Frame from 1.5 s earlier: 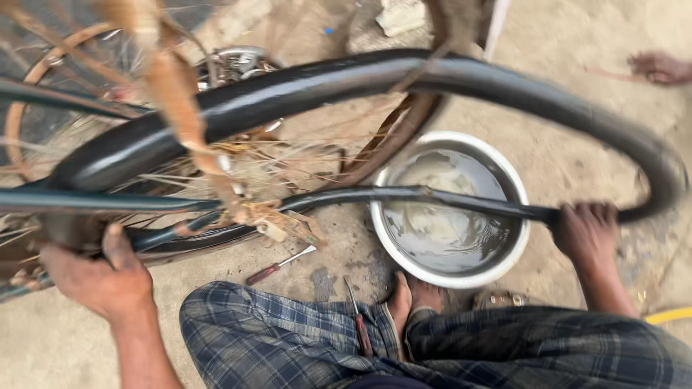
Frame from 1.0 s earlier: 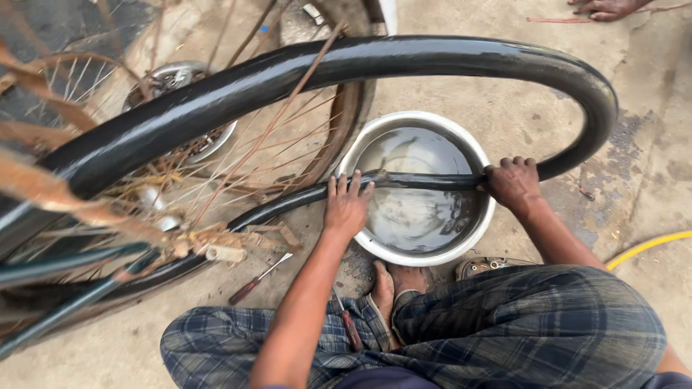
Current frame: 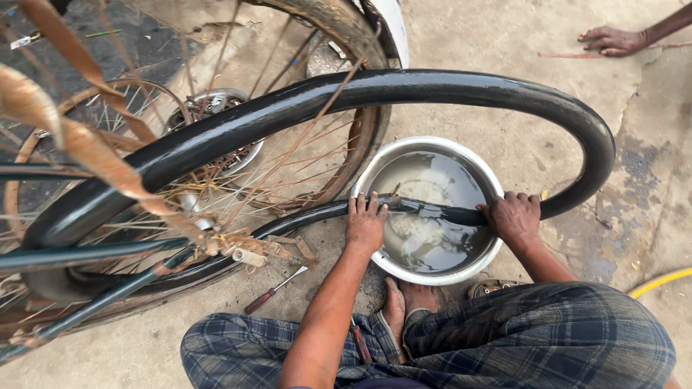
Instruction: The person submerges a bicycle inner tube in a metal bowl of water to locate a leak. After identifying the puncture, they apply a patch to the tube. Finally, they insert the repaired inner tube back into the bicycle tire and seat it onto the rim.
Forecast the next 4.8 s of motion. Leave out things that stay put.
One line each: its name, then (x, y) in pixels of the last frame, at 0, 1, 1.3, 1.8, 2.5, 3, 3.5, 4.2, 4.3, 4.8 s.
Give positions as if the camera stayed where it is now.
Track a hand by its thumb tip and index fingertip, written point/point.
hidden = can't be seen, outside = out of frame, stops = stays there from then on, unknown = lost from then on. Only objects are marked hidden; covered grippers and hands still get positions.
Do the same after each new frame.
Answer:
left hand: (379, 222)/(385, 205) (387, 232)/(391, 214) (381, 228)/(387, 217) (380, 227)/(384, 220) (381, 228)/(386, 220) (380, 233)/(384, 223) (379, 232)/(385, 220) (379, 229)/(385, 219) (378, 233)/(384, 222) (377, 234)/(381, 226)
right hand: (478, 207)/(496, 208) (433, 211)/(434, 202) (458, 227)/(461, 220) (451, 234)/(454, 224) stops

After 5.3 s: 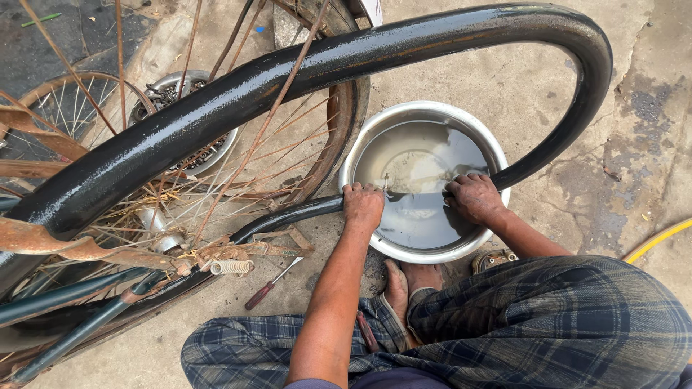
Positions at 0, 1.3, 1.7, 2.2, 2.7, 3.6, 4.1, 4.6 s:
left hand: (372, 208)/(375, 200) (373, 207)/(377, 198) (372, 206)/(380, 194) (380, 222)/(388, 196) (384, 219)/(391, 191) (384, 208)/(391, 186) (385, 213)/(393, 192) (381, 217)/(391, 192)
right hand: (447, 200)/(451, 190) (447, 199)/(450, 188) (447, 200)/(452, 189) (437, 187)/(448, 184) (394, 174)/(404, 176) (403, 178)/(396, 173) (404, 178)/(398, 172) (413, 157)/(407, 169)

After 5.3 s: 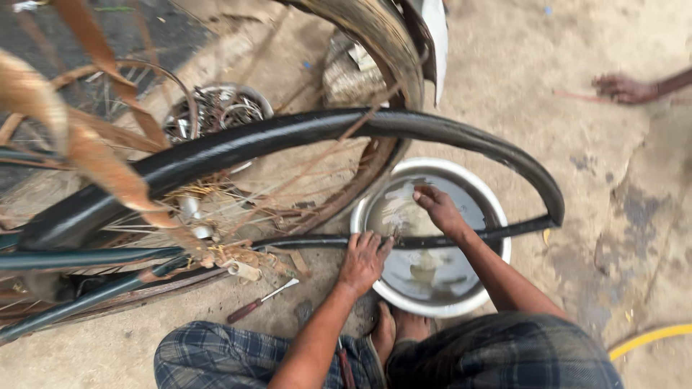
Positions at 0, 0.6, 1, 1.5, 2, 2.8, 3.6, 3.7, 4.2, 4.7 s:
black bicycle inner tube: (330, 123) (297, 135) (306, 142) (340, 199) (344, 223) (343, 211) (346, 151) (345, 150) (268, 200) (276, 183)
thin black and brown rubber rim strip: hidden hidden (452, 112) (521, 219) (507, 208) (489, 195) (514, 242) stops
left hand: (381, 256)/(390, 237) (382, 248)/(390, 231) (385, 248)/(389, 227) (387, 247)/(391, 225) (382, 254)/(387, 232) (383, 256)/(386, 234) (176, 282)/(157, 259) (152, 268)/(123, 246) outside outside
right hand: (416, 193)/(415, 187) (399, 114)/(396, 112) (486, 128)/(486, 126) (591, 252)/(606, 262) (445, 194)/(436, 184) (454, 192)/(436, 179) (642, 97)/(640, 88) (645, 75)/(641, 65) (590, 45)/(584, 33) (472, 169)/(470, 167)

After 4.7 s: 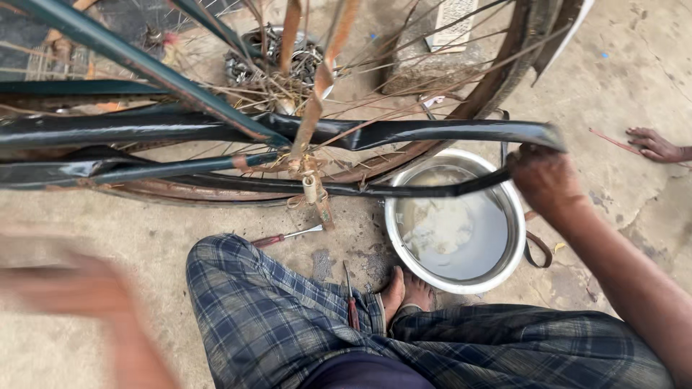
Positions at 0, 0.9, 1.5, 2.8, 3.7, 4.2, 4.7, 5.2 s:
black bicycle inner tube: (330, 133) (319, 131) (315, 119) (317, 125) (334, 120) (325, 121) (340, 134) (340, 139)
left hand: (75, 236)/(33, 235) (390, 217)/(369, 182) (422, 194)/(405, 161) (384, 190)/(383, 182) (432, 185)/(425, 167) (395, 197)/(392, 168) (422, 202)/(394, 171) (411, 197)/(397, 184)
right hand: (518, 167)/(515, 165) (437, 207)/(418, 184) (417, 203)/(420, 173) (423, 150)/(412, 132) (456, 158)/(452, 150) (453, 157)/(446, 146) (443, 164)/(435, 154) (440, 168)/(434, 156)

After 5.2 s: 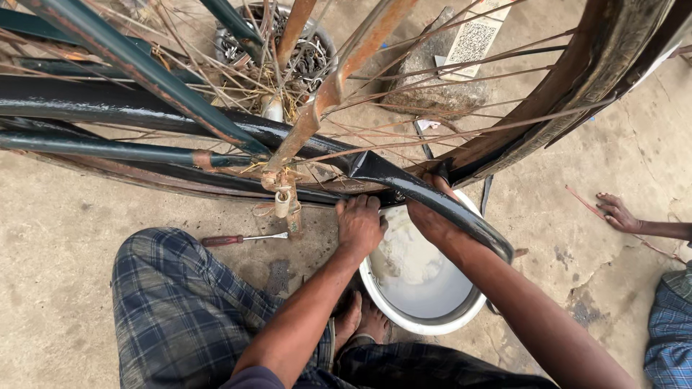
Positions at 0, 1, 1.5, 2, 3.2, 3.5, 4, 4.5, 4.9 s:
black bicycle inner tube: (324, 149) (305, 123) (302, 146) (304, 117) (308, 93) (315, 91) (323, 89) (328, 89) (322, 89)
left hand: (385, 223)/(374, 207) (360, 233)/(369, 190) (372, 229)/(366, 193) (372, 243)/(365, 186) (377, 240)/(369, 190) (373, 239)/(369, 185) (383, 248)/(369, 188) (382, 239)/(368, 188) (372, 243)/(369, 193)
right hand: (421, 204)/(418, 190) (372, 171)/(370, 173) (372, 179)/(368, 180) (372, 178)/(372, 174) (383, 183)/(383, 181) (384, 176)/(380, 177) (380, 185)/(375, 187) (379, 178)/(378, 179) (379, 188)/(379, 184)

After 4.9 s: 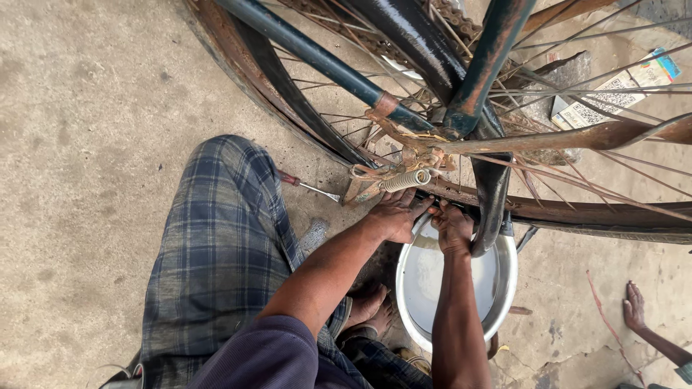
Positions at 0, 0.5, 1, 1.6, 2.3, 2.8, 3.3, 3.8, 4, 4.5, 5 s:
black bicycle inner tube: (443, 76) (429, 81) (417, 76) (397, 70) (357, 142) (343, 147) (339, 141) (339, 142) (333, 139) (339, 125) (330, 120)
left hand: (414, 245)/(431, 197) (411, 239)/(429, 193) (405, 245)/(426, 198) (406, 241)/(427, 194) (379, 241)/(403, 193) (374, 240)/(397, 195) (376, 240)/(398, 195) (373, 237)/(395, 193) (370, 240)/(388, 194) (372, 235)/(396, 194) (364, 222)/(389, 188)
right hand: (444, 197)/(444, 193) (444, 193)/(439, 195) (440, 199)/(436, 200) (440, 187)/(433, 195) (415, 200)/(419, 197) (420, 200)/(422, 194) (421, 197)/(424, 190) (421, 194)/(417, 195) (421, 199)/(419, 198) (416, 196)/(415, 196) (412, 197)/(410, 197)

